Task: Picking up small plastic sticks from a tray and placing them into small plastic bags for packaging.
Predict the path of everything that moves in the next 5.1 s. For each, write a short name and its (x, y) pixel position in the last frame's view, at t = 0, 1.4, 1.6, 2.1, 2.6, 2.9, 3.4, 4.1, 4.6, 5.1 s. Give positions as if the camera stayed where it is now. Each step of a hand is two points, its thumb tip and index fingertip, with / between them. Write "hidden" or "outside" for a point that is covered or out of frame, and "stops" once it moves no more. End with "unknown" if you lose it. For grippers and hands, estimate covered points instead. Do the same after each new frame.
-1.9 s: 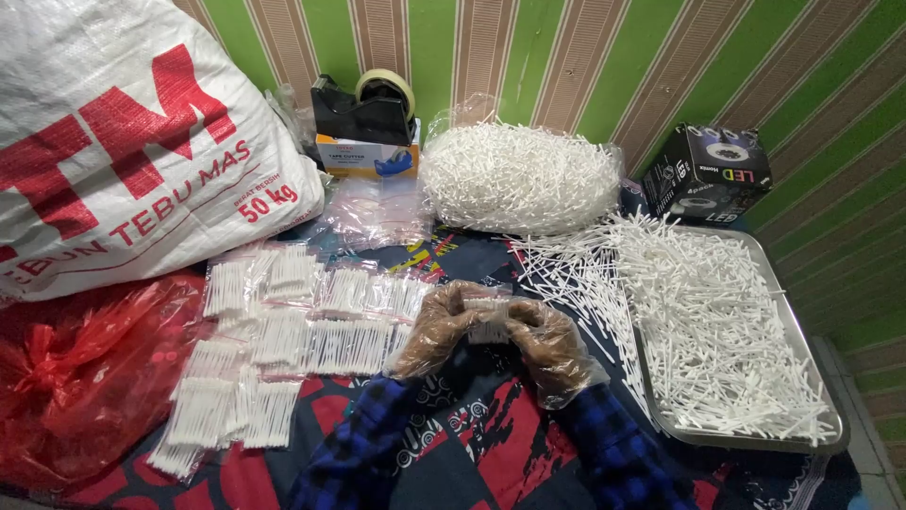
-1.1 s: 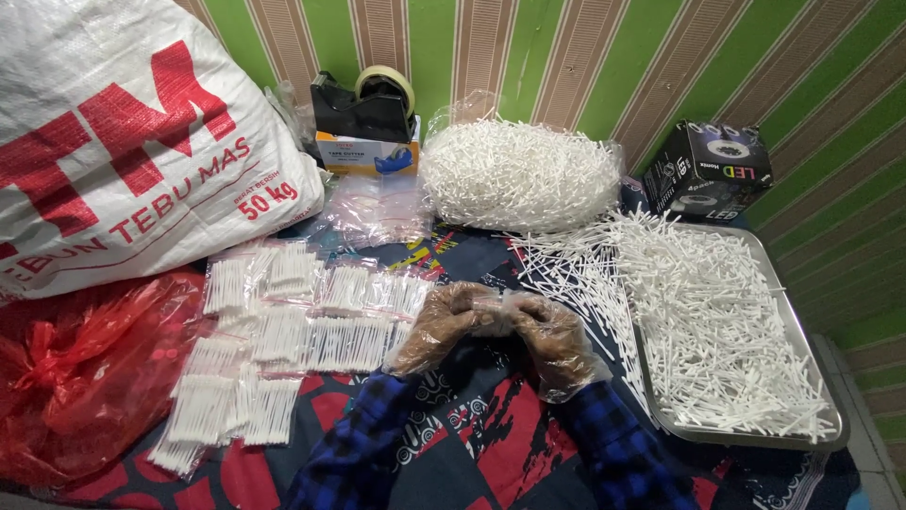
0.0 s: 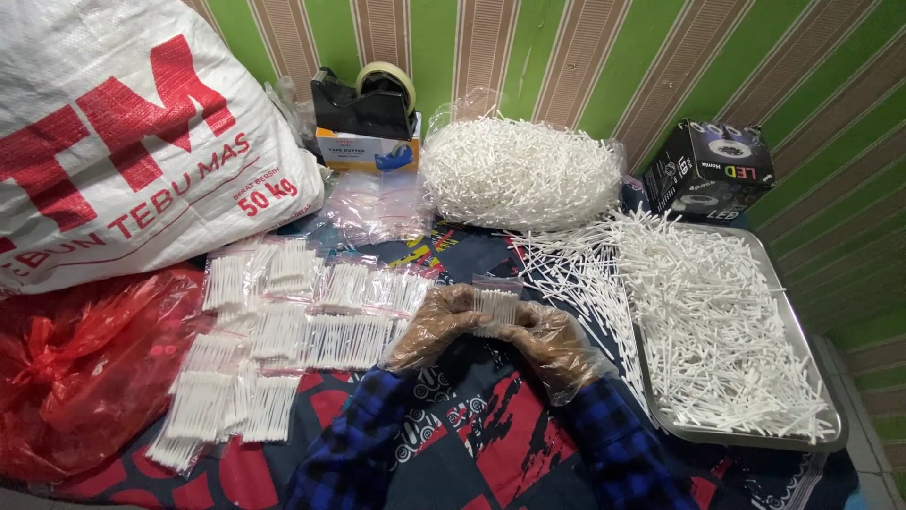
small clear bag of white sticks: (494, 307) (498, 355) (499, 356) (503, 360) (484, 339) (432, 299) (351, 223) (360, 292) stops
left hand: (494, 318)/(492, 300) (498, 322)/(497, 315) (495, 322)/(495, 316) (493, 325)/(494, 323) (474, 297)/(475, 300) (412, 260)/(417, 263) (320, 183)/(332, 175) (363, 260)/(367, 255) (379, 261)/(375, 250) (447, 247)/(454, 245)
right hand: (504, 338)/(497, 317) (509, 323)/(510, 321) (508, 324)/(510, 324) (512, 326)/(514, 326) (494, 350)/(492, 333) (440, 330)/(438, 303) (348, 289)/(359, 200) (380, 311)/(386, 311) (378, 328)/(375, 299) (564, 279)/(568, 293)

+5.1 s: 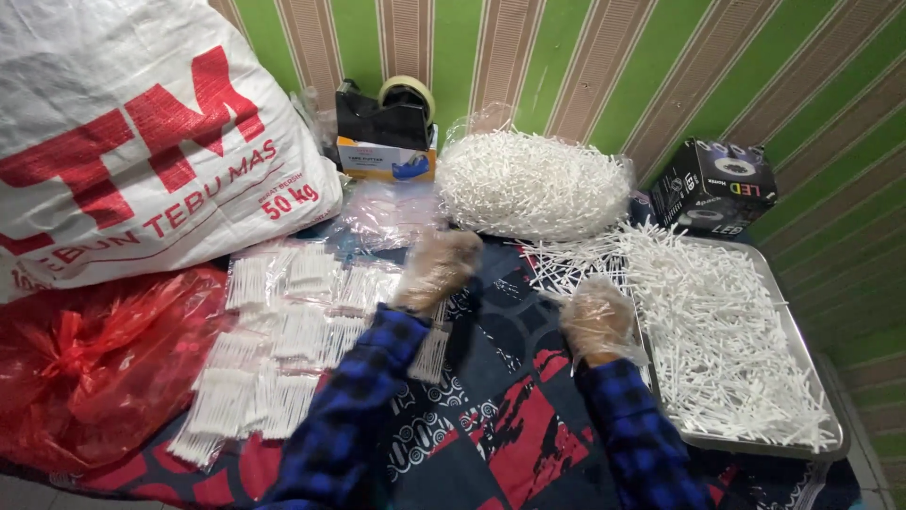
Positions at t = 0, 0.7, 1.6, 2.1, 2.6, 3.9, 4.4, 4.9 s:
small bunch of white sticks: hidden (600, 298) (541, 297) (532, 292) (535, 298) (552, 309) (560, 321) (548, 313)
left hand: (471, 255)/(478, 253) (529, 323)/(540, 303) (546, 302)/(553, 300) (544, 295)/(534, 291) (544, 304)/(538, 295) (555, 316)/(556, 308) (559, 337)/(563, 330) (556, 329)/(555, 322)
right hand: (579, 290)/(582, 303) (636, 307)/(621, 311) (584, 299)/(585, 310) (570, 313)/(565, 311) (554, 313)/(573, 305) (569, 305)/(568, 300) (562, 309)/(565, 320) (573, 304)/(575, 318)

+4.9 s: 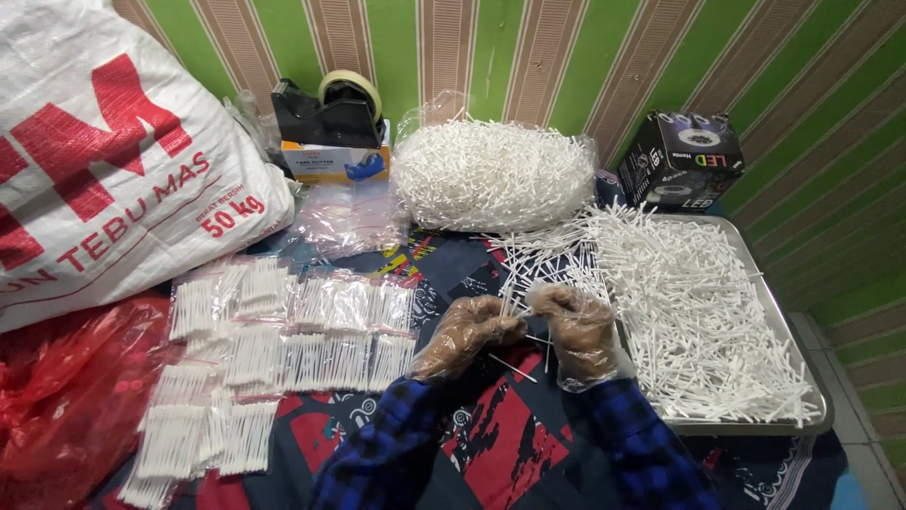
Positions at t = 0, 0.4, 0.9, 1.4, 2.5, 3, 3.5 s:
small bunch of white sticks: (505, 309) (479, 283) (494, 291) (522, 308) (491, 293) (471, 284) (498, 300)
left hand: (515, 324)/(515, 316) (490, 293)/(489, 285) (508, 307)/(506, 296) (528, 332)/(534, 323) (504, 302)/(503, 291) (483, 288)/(484, 279) (502, 314)/(507, 307)
right hand: (529, 297)/(533, 311) (517, 313)/(523, 313) (513, 303)/(511, 311) (525, 294)/(532, 292) (516, 313)/(517, 314) (482, 334)/(507, 316) (541, 311)/(534, 309)

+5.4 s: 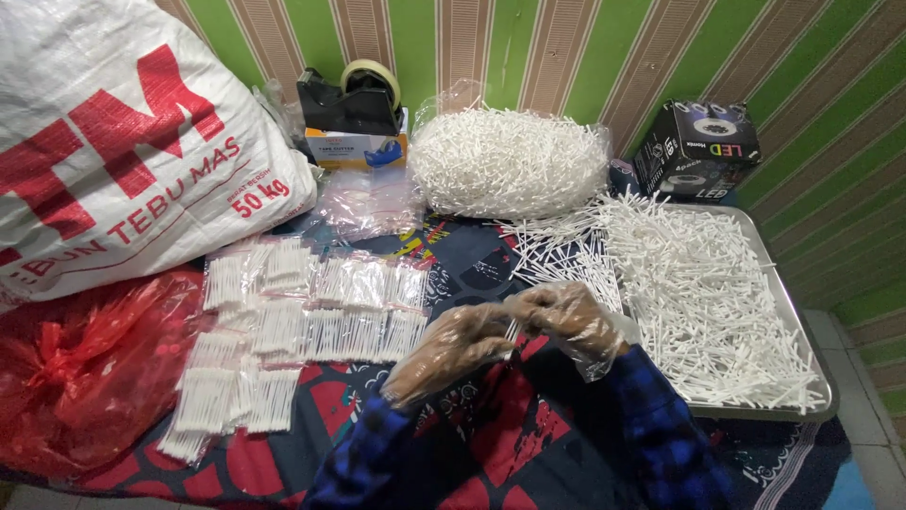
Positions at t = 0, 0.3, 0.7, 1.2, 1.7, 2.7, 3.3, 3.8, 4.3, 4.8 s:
small bunch of white sticks: (511, 333) (464, 383) (447, 381) (447, 380) (458, 372) stops
small bunch of white sticks: hidden hidden hidden hidden hidden (584, 269) (504, 277) (493, 277) (513, 292) (519, 302)
left hand: (514, 346)/(518, 329) (448, 385)/(467, 348) (436, 408)/(451, 370) (441, 410)/(449, 387) (455, 393)/(459, 373) (502, 293)/(510, 278) (505, 281)/(506, 284) (508, 282)/(507, 280) (522, 308)/(530, 301) (528, 313)/(531, 311)
right hand: (514, 302)/(519, 307) (457, 360)/(461, 366) (450, 377)/(461, 350) (459, 397)/(466, 372) (529, 316)/(553, 324) (565, 281)/(565, 283) (505, 300)/(501, 282) (527, 289)/(528, 289) (504, 283)/(513, 274) (531, 279)/(533, 284)

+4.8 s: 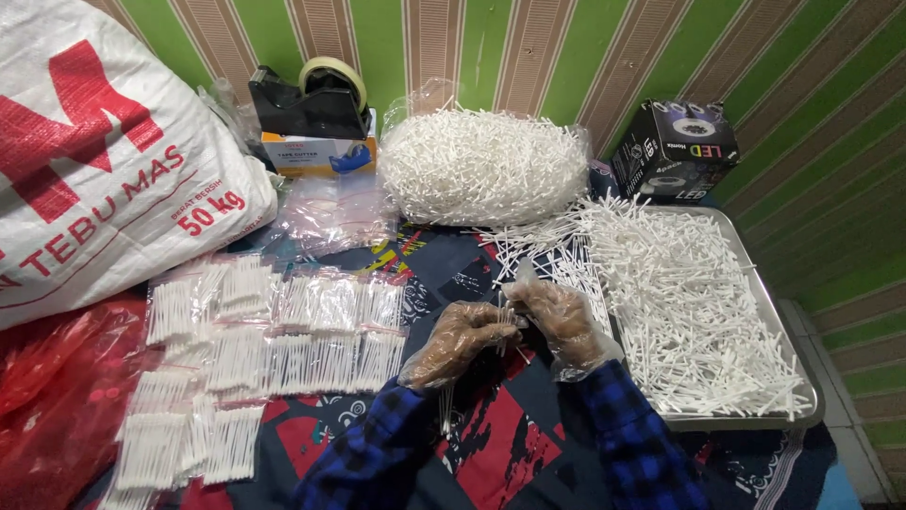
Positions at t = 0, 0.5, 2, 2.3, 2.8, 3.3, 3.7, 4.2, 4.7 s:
small bunch of white sticks: (503, 317) (500, 323) (495, 288) (491, 299) (491, 303) (493, 298) (489, 304) (460, 368) (461, 398)
left hand: (513, 332)/(516, 328) (513, 335)/(512, 333) (492, 301)/(493, 292) (497, 309)/(502, 304) (496, 315)/(502, 311) (501, 316)/(499, 304) (500, 327)/(493, 314) (426, 353)/(426, 349) (430, 439)/(432, 404)
right hand: (513, 292)/(515, 296) (504, 313)/(509, 315) (501, 296)/(505, 283) (493, 307)/(483, 286) (487, 306)/(487, 279) (475, 311)/(482, 290) (495, 315)/(495, 310) (477, 390)/(460, 393) (444, 448)/(443, 414)

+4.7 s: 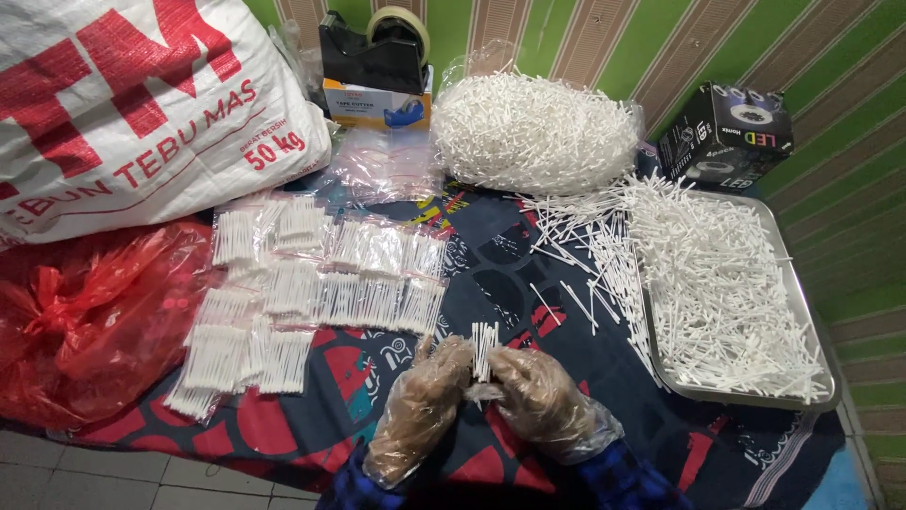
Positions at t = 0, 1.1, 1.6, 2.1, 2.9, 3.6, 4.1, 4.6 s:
small bunch of white sticks: hidden hidden hidden (596, 230) (608, 231) (528, 225) (515, 223) (542, 245)
left hand: (465, 380)/(472, 346) (472, 382)/(477, 362) (519, 285)/(520, 276) (516, 267)/(520, 249) (521, 258)/(536, 239) (534, 229)/(533, 231) (524, 226)/(525, 220) (542, 243)/(547, 233)
right hand: (480, 387)/(486, 354) (543, 343)/(541, 333) (556, 241)/(579, 223) (584, 239)/(590, 220) (600, 235)/(602, 237) (530, 244)/(527, 231) (531, 252)/(521, 239) (555, 231)/(560, 218)

